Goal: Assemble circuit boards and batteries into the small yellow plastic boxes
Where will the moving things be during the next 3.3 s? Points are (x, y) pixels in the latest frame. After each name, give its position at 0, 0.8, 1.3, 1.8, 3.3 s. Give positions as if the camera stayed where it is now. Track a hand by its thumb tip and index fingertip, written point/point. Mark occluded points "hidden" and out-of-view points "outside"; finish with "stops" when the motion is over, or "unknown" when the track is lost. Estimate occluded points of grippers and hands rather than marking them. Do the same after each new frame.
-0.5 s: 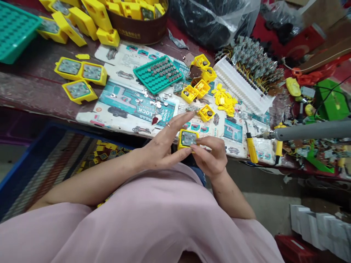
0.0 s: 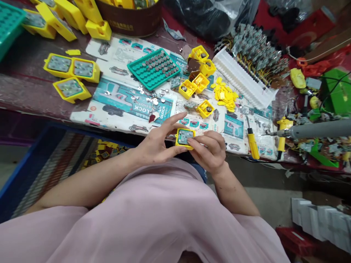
yellow plastic box: (185, 138) (185, 137) (184, 126) (185, 125) (181, 140)
left hand: (186, 151)/(188, 113) (186, 147)/(187, 121) (182, 124)/(181, 123) (185, 126)/(176, 119) (173, 144)/(181, 136)
right hand: (190, 145)/(188, 142) (189, 141)/(188, 132) (194, 129)/(189, 119) (189, 136)/(192, 115) (182, 145)/(183, 136)

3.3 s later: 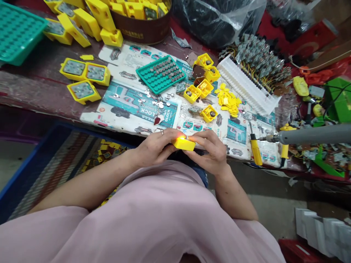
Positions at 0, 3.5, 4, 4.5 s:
yellow plastic box: (185, 143) (190, 131) (185, 129) (185, 129)
left hand: (178, 146)/(185, 139) (192, 135)/(191, 126) (159, 112)/(160, 114) (159, 106)/(162, 106)

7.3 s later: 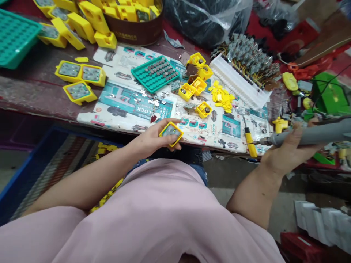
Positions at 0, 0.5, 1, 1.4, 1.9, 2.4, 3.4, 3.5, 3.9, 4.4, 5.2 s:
yellow plastic box: (204, 110) (204, 110) (206, 114) (203, 125) (182, 132) (192, 128) (188, 136) (189, 133) (189, 132) stops
small gray-green circuit board: (189, 107) (189, 107) (194, 123) (183, 126) (196, 120) (197, 127) (203, 136) (203, 132) (202, 135) (198, 138) (200, 134)
gray electric screwdriver: (315, 134) (313, 111) stops
right hand: (300, 135)/(333, 132) (206, 119)/(211, 110) (204, 125)/(218, 108) (200, 138)/(220, 121) (194, 132)/(198, 115) (202, 128)/(200, 118) (203, 141)/(200, 130) (202, 139)/(201, 127) (202, 143)/(202, 130) (202, 145)/(196, 139) (199, 141)/(199, 127)

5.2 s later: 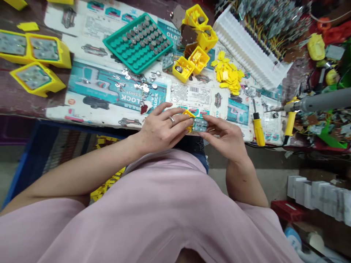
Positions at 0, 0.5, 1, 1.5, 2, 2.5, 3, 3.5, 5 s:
yellow plastic box: (186, 121) (189, 122) (189, 122) (190, 120) (189, 121) (179, 119) stops
small gray-green circuit board: (200, 125) (199, 115) (193, 115) (194, 114) (191, 119) (188, 116) (189, 115) (184, 114) (186, 115)
left hand: (186, 130)/(193, 123) (182, 132)/(194, 126) (182, 131)/(191, 125) (186, 133)/(194, 129) (185, 134)/(193, 131) (182, 128)/(180, 123) (178, 127)/(182, 122) (175, 127)/(182, 124) (173, 127)/(179, 123)
right hand: (199, 134)/(199, 117) (200, 121)/(199, 110) (195, 117)/(193, 110) (197, 115)/(194, 109) (192, 115)/(185, 111) (191, 124)/(185, 114) (191, 123)/(187, 110) (190, 124)/(182, 118) (190, 125)/(187, 116)

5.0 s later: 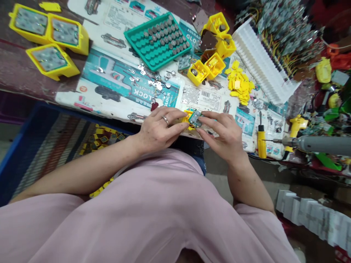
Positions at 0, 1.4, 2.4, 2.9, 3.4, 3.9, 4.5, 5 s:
right hand: (199, 129)/(197, 120) (195, 128)/(191, 125) (198, 130)/(195, 125) (199, 130)/(195, 126) (198, 128)/(195, 123) (194, 127)/(190, 123) stops

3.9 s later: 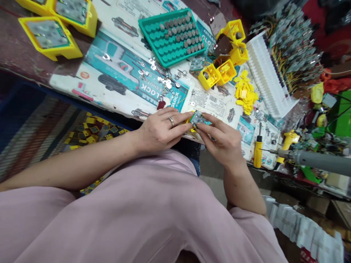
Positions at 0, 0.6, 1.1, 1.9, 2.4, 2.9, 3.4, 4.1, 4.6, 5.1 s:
yellow plastic box: (193, 123) (194, 121) (196, 122) (198, 123) (202, 120) (204, 120) (205, 120) (204, 122) (205, 125) (210, 131)
small gray-green circuit board: (199, 119) (201, 120) (202, 120) (202, 121) (202, 119) (204, 119) (206, 119) (205, 122) (206, 125) (211, 131)
gray electric screwdriver: (325, 162) (325, 162) (325, 162) (325, 162) (325, 162) (325, 162) (325, 162) (325, 162) (326, 156) (322, 153)
left hand: (183, 132)/(194, 128) (182, 134)/(192, 133) (181, 135)/(194, 135) (184, 132)/(192, 127) (189, 127)/(193, 122) (189, 129)/(194, 124) (188, 128)/(196, 122) (185, 126)/(193, 123) (188, 127)/(194, 123) (192, 131)/(199, 127)
right hand: (200, 131)/(196, 127) (199, 131)/(197, 126) (199, 130)/(196, 125) (199, 132)/(196, 127) (198, 132)/(196, 127) (199, 132)/(197, 128) (199, 130)/(199, 128) (200, 132)/(197, 129) outside (345, 183)/outside

